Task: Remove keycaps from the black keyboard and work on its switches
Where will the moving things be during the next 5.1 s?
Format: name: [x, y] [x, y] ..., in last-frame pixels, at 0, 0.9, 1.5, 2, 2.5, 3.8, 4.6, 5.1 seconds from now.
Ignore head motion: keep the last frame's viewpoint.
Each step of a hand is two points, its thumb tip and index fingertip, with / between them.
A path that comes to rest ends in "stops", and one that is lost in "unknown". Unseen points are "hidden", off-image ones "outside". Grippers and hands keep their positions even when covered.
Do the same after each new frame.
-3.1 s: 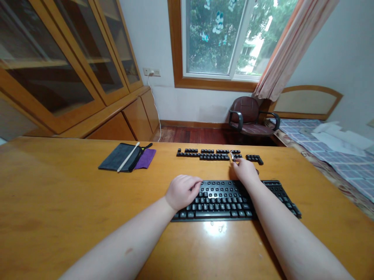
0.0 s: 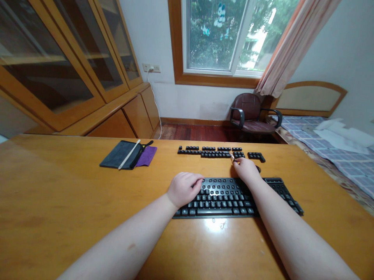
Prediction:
wire keycap puller: [233, 159] [233, 159] [237, 156] [218, 169] [215, 182] [227, 173] [221, 178] [221, 177]
left hand: [201, 181]/[204, 181] [201, 181]/[203, 180] [202, 185]/[194, 174] [213, 201]/[212, 178] [212, 200]/[211, 180] [211, 192]/[210, 175] [202, 178]/[205, 174] [204, 180]/[206, 174]
right hand: [235, 163]/[235, 162] [234, 163]/[235, 162] [235, 158]/[236, 162] [214, 172]/[218, 170] [212, 186]/[210, 188] [218, 171]/[213, 179] [207, 182]/[206, 179] [207, 178]/[205, 177]

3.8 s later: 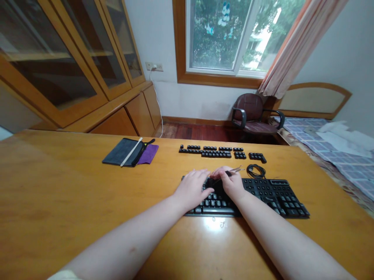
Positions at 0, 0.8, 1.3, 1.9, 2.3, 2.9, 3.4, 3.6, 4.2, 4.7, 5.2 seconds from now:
wire keycap puller: [228, 173] [222, 177] stops
black keycap: [209, 180] [203, 175] [203, 175] [203, 175] [204, 176] [199, 152] [198, 156] stops
left hand: [212, 190]/[211, 174] [203, 177]/[206, 173] [205, 178]/[207, 173] [204, 178]/[205, 172] [205, 178]/[205, 174] [195, 155]/[198, 152] [197, 157]/[201, 155] stops
right hand: [220, 170]/[214, 177] [208, 181]/[207, 178] [208, 177]/[206, 176] [207, 178]/[205, 177] [208, 180]/[205, 179] [209, 177]/[207, 177] [210, 176]/[208, 176] stops

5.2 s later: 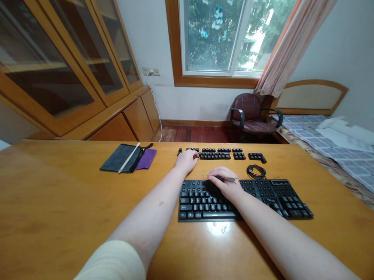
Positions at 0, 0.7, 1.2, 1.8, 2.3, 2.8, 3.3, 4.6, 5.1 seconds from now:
wire keycap puller: [223, 179] [223, 179] [223, 179] [221, 177] [216, 177] [213, 181] [213, 187] [221, 174] [221, 175]
left hand: [198, 158]/[198, 158] [198, 158]/[199, 156] [197, 159]/[199, 156] [197, 156]/[198, 152] [212, 198]/[208, 180] [215, 202]/[209, 180] [214, 201]/[209, 180] [207, 185]/[208, 179] [206, 187]/[209, 180]
right hand: [209, 177]/[208, 179] [209, 178]/[208, 179] [210, 178]/[208, 179] [208, 178]/[209, 179] [208, 180]/[211, 187] [204, 187]/[209, 192] [205, 192]/[206, 194] [214, 174]/[210, 181] [212, 177]/[207, 180]

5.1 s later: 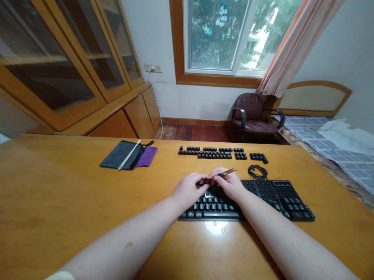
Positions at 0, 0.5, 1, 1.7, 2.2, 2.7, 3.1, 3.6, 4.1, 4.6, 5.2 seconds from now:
left hand: [207, 186]/[210, 179] [208, 185]/[210, 182] [205, 181]/[209, 175] [203, 175]/[205, 177] [202, 176]/[205, 177] [204, 181]/[207, 177] [204, 182]/[207, 178] [203, 182]/[206, 177] [204, 181]/[206, 177] [206, 181]/[206, 173] [204, 181]/[205, 176]

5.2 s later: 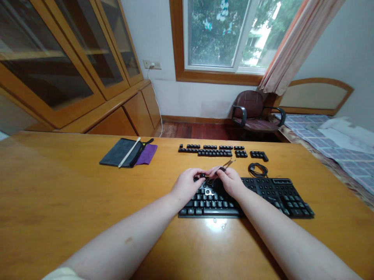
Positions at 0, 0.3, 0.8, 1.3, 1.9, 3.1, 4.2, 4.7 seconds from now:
wire keycap puller: [223, 169] [223, 169] [223, 169] [222, 169] [222, 170] [221, 171] [209, 185] [209, 182]
black keycap: [202, 176] [197, 157] [196, 156] [195, 154] [195, 154] [195, 154] hidden [196, 153]
left hand: [204, 179]/[205, 174] [197, 159]/[199, 155] [196, 159]/[196, 157] [195, 157]/[195, 155] [195, 156]/[195, 155] [195, 156]/[196, 154] [204, 160]/[203, 162] [212, 172]/[211, 174]
right hand: [218, 170]/[211, 179] [218, 169]/[213, 178] [217, 170]/[211, 178] [215, 171]/[209, 178] [215, 172]/[209, 179] [214, 173]/[209, 180] [203, 192]/[200, 192] [204, 188]/[202, 189]

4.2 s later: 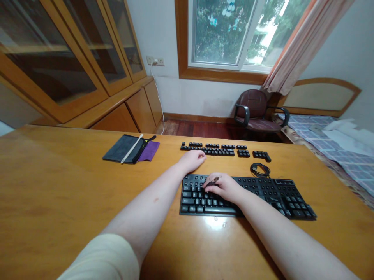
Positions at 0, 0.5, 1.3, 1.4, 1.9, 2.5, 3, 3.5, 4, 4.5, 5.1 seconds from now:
wire keycap puller: [211, 184] [211, 180] [235, 160] [236, 160] [235, 160] [233, 160] [232, 161] stops
black keycap: hidden hidden [218, 166] [219, 163] [218, 161] [217, 161] [216, 160] [214, 159] [214, 158] [215, 157] [196, 145]
left hand: [206, 159]/[205, 160] [214, 171]/[212, 172] [211, 167]/[213, 167] [211, 166]/[217, 162] [217, 163]/[220, 160] [218, 167]/[218, 161] [218, 164]/[218, 159] [216, 163]/[217, 160] [214, 161]/[216, 157] [217, 158]/[219, 154] [199, 148]/[200, 144]
right hand: [204, 190]/[201, 190] [205, 186]/[203, 188] [229, 158]/[223, 162] [232, 157]/[225, 160] [229, 158]/[223, 160] [227, 159]/[221, 160] [226, 160]/[218, 160] stops

